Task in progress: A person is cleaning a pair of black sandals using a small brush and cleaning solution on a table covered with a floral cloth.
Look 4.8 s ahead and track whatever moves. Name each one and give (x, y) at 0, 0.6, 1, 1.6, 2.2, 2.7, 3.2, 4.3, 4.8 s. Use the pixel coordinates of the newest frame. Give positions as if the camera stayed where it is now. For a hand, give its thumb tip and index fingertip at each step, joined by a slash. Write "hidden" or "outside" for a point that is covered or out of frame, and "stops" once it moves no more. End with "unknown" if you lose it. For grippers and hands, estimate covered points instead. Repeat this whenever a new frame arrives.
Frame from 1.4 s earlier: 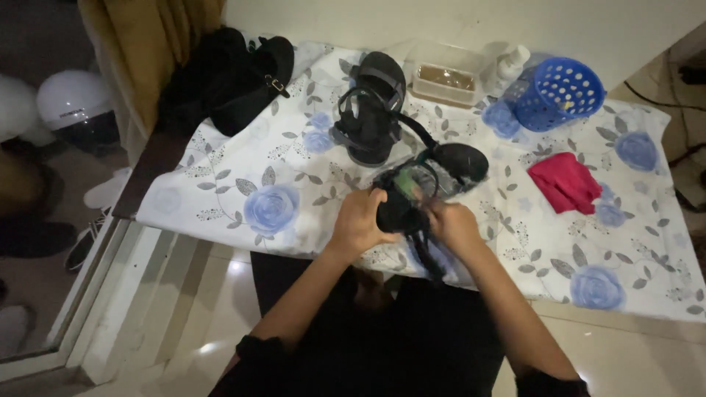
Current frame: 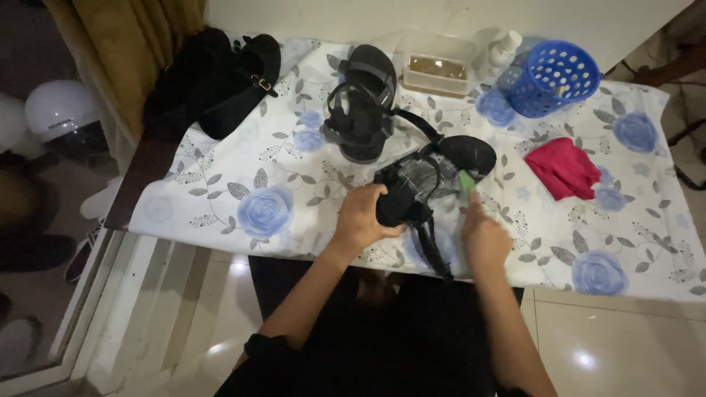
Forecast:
black strappy sandal: (432, 179) (427, 180) (432, 165) (449, 183) (464, 177) stops
small green scrub brush: (469, 185) (475, 185) (503, 186) (457, 202) (432, 175) (436, 180) (456, 189) (425, 171) (432, 173)
left hand: (400, 226)/(385, 194) (393, 226)/(373, 169) (400, 200)/(383, 149) (396, 211)/(397, 150) (406, 191)/(415, 133) (410, 193)/(406, 145) (411, 194)/(406, 146) (407, 191)/(403, 136) (408, 191)/(401, 132)
right hand: (462, 220)/(466, 214) (489, 200)/(481, 197) (510, 209)/(511, 191) (465, 217)/(463, 209) (451, 185)/(449, 183) (449, 190)/(449, 189) (461, 196)/(461, 196) (442, 186)/(443, 189) (448, 186)/(451, 190)

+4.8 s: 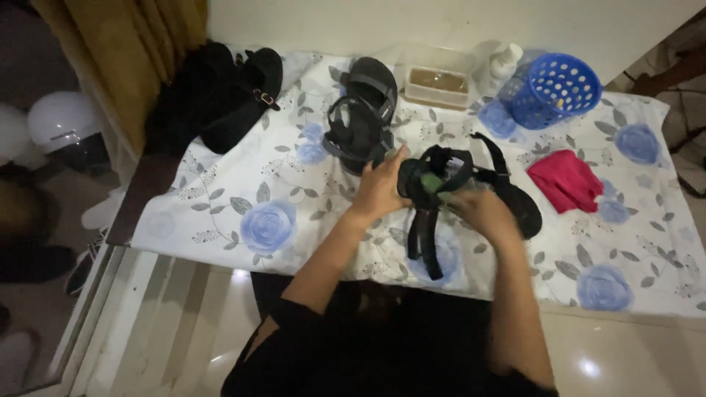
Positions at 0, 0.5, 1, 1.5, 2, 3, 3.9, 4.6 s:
small green scrub brush: (437, 187) (434, 202) (437, 201) (435, 198) (430, 198) (423, 169) (426, 182) (449, 181)
left hand: (413, 206)/(406, 147) (414, 209)/(406, 147) (418, 208)/(410, 150) (415, 211)/(411, 153) (416, 210)/(411, 155) (416, 211)/(412, 160) (419, 212)/(412, 162) (421, 212)/(406, 172)
right hand: (453, 202)/(456, 205) (451, 212)/(442, 209) (450, 212)/(443, 215) (448, 207)/(443, 210) (439, 209)/(435, 208) (444, 193)/(451, 191) (441, 201)/(441, 204) (459, 203)/(459, 205)

